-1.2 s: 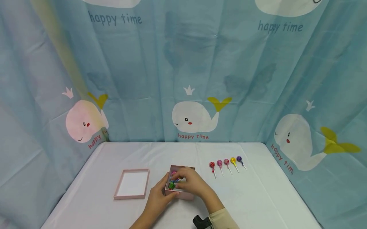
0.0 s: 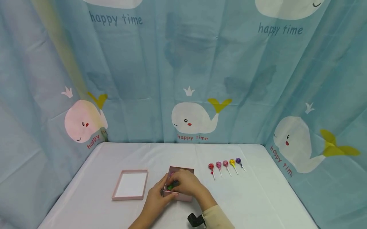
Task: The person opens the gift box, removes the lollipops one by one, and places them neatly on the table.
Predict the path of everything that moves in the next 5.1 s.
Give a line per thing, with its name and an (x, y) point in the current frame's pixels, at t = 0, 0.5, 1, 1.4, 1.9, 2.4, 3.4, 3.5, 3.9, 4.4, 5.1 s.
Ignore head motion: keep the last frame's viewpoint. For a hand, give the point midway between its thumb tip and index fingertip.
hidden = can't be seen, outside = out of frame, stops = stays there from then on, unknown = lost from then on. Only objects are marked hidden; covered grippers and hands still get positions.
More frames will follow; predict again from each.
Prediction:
green lollipop: (170, 187) (173, 187) (174, 188) (174, 189) (172, 186) (175, 181) (200, 176) (201, 176) (208, 175) (219, 176) (218, 184)
right hand: (165, 190) (165, 192) (168, 192) (168, 192) (167, 189) (169, 182) (195, 177) (196, 177) (204, 176) (214, 176) (214, 185)

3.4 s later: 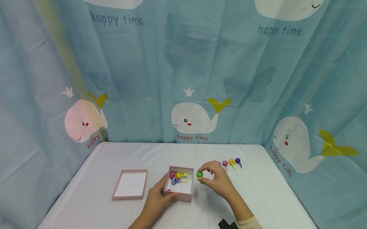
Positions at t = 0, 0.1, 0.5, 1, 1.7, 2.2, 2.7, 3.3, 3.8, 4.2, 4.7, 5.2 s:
green lollipop: (200, 176) (201, 175) (208, 174) (219, 175) (218, 184) (217, 184) stops
right hand: (194, 177) (196, 176) (203, 176) (213, 176) (213, 184) (213, 185) (212, 186) (212, 185) (213, 185) (211, 176) (193, 167) (175, 173)

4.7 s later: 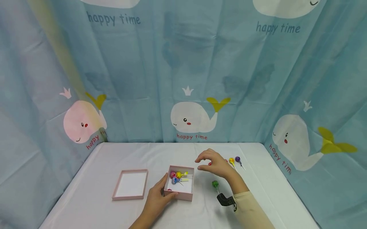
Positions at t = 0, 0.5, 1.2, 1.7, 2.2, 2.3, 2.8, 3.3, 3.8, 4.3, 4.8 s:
blue lollipop: (175, 181) (175, 181) (174, 180) (175, 180) (176, 183) (175, 183) (175, 177) (175, 171) (188, 168) (207, 172) (220, 172)
right hand: (193, 167) (175, 173) (169, 181) (168, 182) (169, 185) (169, 185) (168, 179) (170, 171) (183, 168) (204, 173) (216, 172)

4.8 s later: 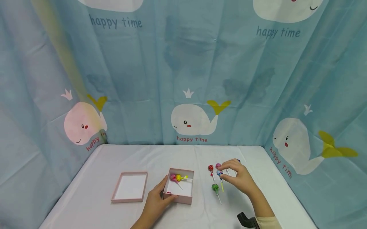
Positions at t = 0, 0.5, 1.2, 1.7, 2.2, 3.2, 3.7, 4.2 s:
blue lollipop: (220, 174) (225, 178) (225, 183) (225, 186) stops
right hand: (216, 175) (221, 178) (222, 183) (222, 185) (222, 185) (217, 178) (203, 172) (187, 174)

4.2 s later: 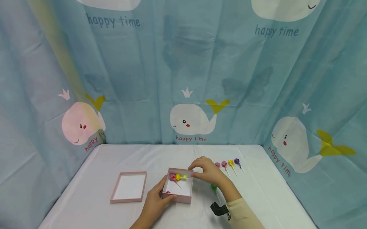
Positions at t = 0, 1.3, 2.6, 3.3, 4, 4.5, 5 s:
pink lollipop: (173, 177) (173, 178) (172, 181) (173, 183) (173, 178) (182, 169) (197, 169)
right hand: (186, 174) (166, 180) (167, 182) (166, 185) (166, 179) (175, 170) (191, 169)

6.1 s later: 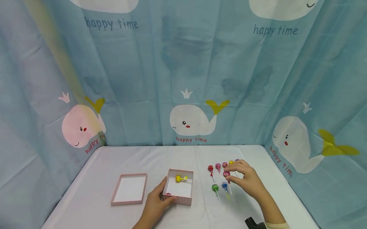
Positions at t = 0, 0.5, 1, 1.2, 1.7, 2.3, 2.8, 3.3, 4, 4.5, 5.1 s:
pink lollipop: (227, 176) (232, 177) (234, 179) (234, 180) (233, 182) (233, 182) (233, 183) (234, 184) (234, 184) (234, 184) hidden
right hand: (222, 176) (228, 177) (230, 179) (229, 180) (229, 181) (229, 181) (230, 182) (229, 183) (229, 180) (218, 172) (192, 169)

